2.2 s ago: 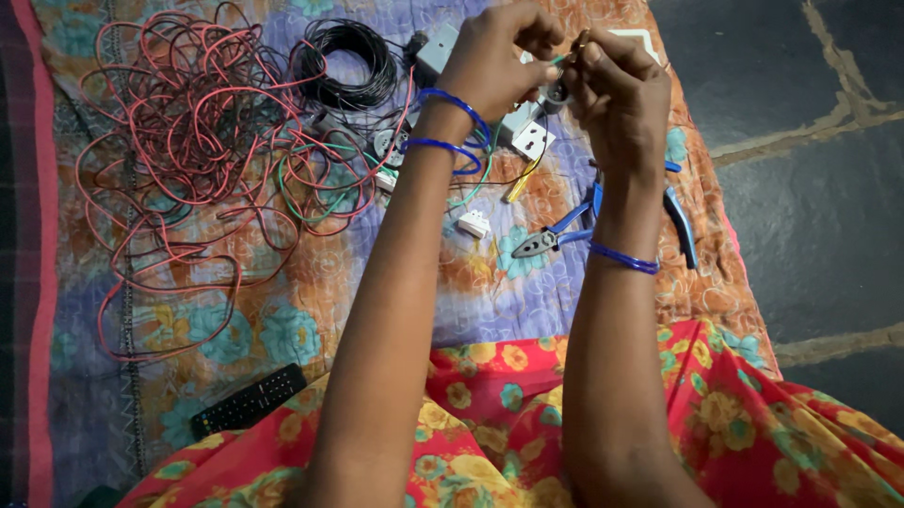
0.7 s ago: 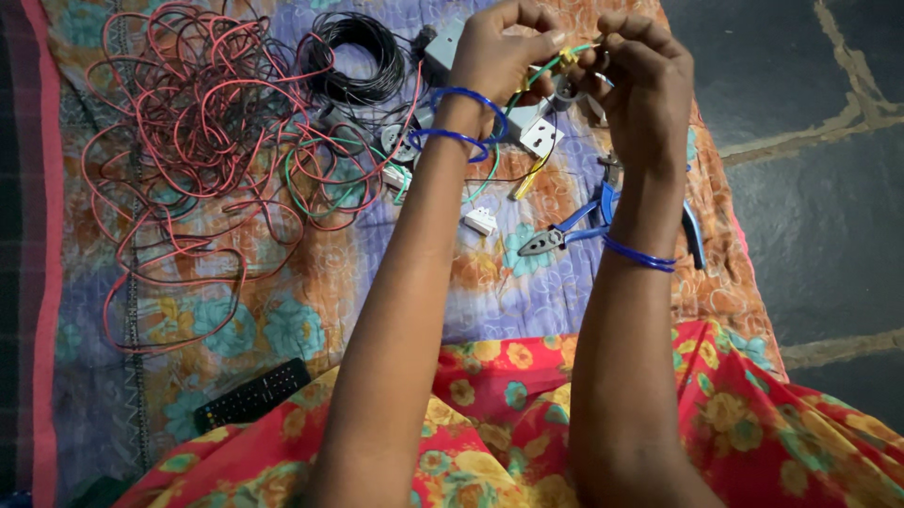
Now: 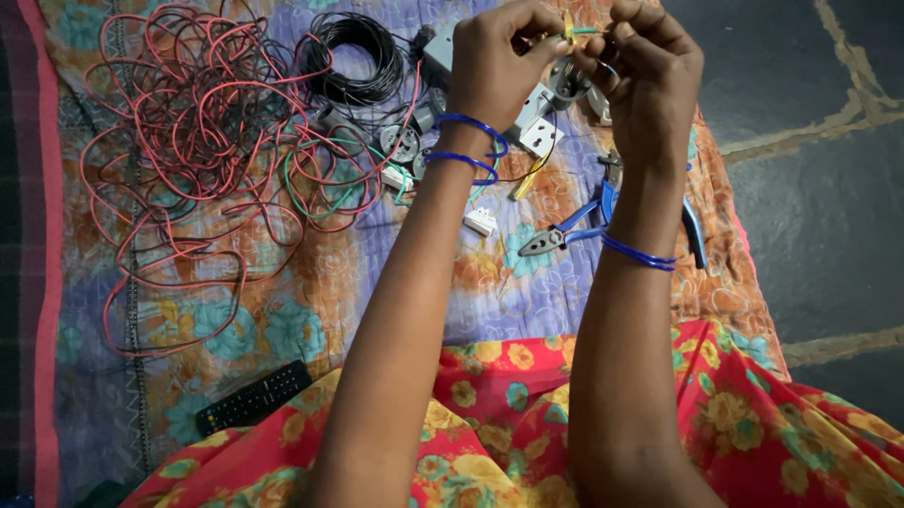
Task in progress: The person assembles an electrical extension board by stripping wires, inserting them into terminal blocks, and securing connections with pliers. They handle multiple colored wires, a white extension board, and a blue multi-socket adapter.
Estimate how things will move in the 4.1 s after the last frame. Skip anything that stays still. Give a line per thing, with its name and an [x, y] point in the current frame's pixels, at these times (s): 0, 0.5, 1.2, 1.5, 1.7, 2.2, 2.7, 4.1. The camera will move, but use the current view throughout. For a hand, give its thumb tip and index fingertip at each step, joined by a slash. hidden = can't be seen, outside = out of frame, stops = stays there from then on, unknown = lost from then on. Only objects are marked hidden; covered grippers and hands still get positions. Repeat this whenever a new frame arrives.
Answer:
green wire: [582, 32] [578, 32] [553, 22] [559, 14] [560, 14] [560, 14] [561, 14] hidden
piece of yellow tape: [568, 28] [560, 32] [567, 18] [570, 12] [574, 12] hidden hidden [580, 13]
left hand: [564, 43]/[556, 32] [556, 40]/[542, 34] [561, 29]/[550, 15] [560, 16]/[548, 3] [560, 12]/[548, 5] [558, 8]/[550, 5] [576, 19]/[549, 19] [581, 20]/[558, 25]
right hand: [627, 22]/[618, 13] [619, 35]/[619, 27] [579, 26]/[581, 16] [585, 12]/[588, 10] [580, 6]/[588, 3] outside/[592, 9] outside outside/[602, 2]

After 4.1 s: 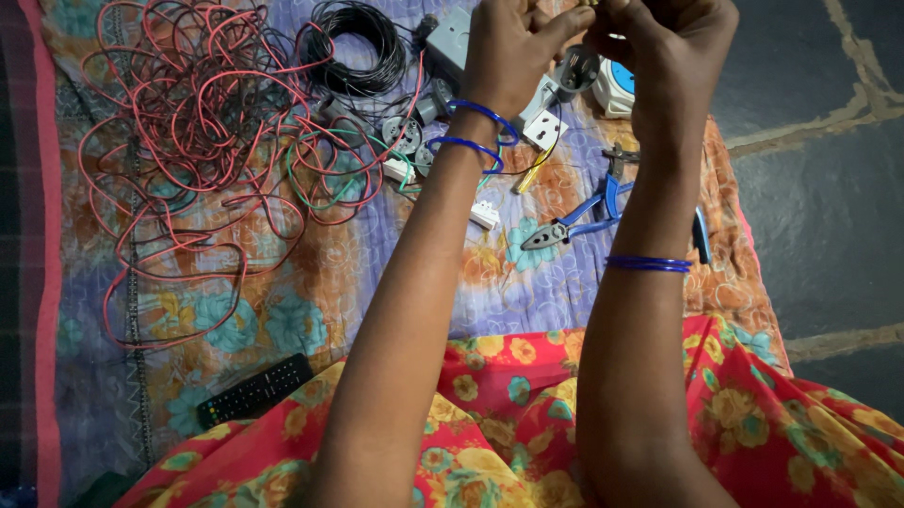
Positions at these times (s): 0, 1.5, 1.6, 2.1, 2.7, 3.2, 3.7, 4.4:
green wire: hidden [540, 76] [540, 76] [528, 100] [530, 92] [524, 107] [526, 101] [527, 110]
piece of yellow tape: [588, 4] [577, 12] [574, 16] [544, 29] [559, 37] [565, 25] [569, 36] hidden
left hand: [588, 11]/[564, 17] [543, 64]/[551, 63] [543, 64]/[551, 61] [537, 53]/[545, 47] [539, 46]/[541, 29] [535, 60]/[542, 40] [520, 79]/[530, 49] [537, 66]/[547, 71]
right hand: outside [603, 8]/[618, 4] [597, 9]/[616, 2] [575, 14]/[591, 5] [591, 11]/[591, 15] [605, 5]/[605, 16] [612, 15]/[606, 24] [615, 12]/[604, 23]

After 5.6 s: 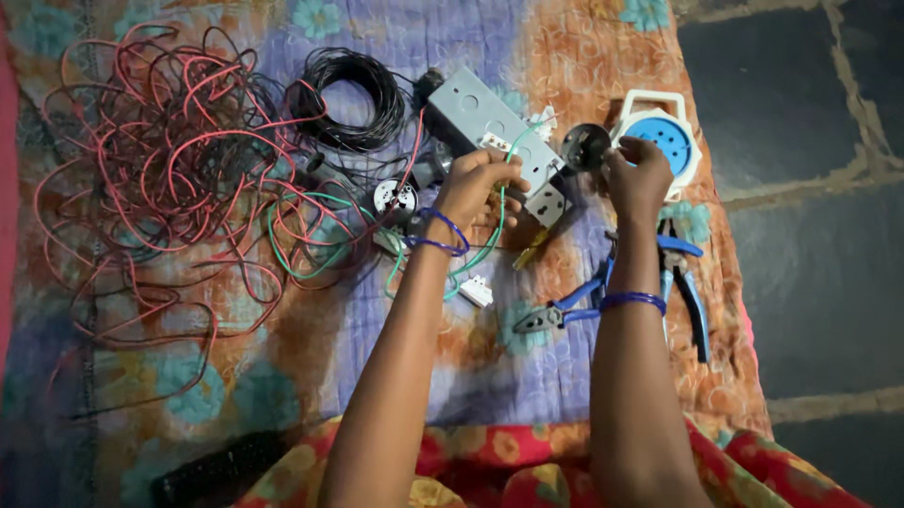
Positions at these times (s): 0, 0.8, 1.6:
green wire: [501, 214] [507, 239] [507, 224]
white plastic switch module: [542, 123] [590, 91] [560, 120]
left hand: [512, 170]/[517, 167] [511, 200]/[520, 204] [505, 175]/[500, 197]
right hand: [611, 149]/[627, 139] [608, 82]/[610, 78] [591, 127]/[590, 126]

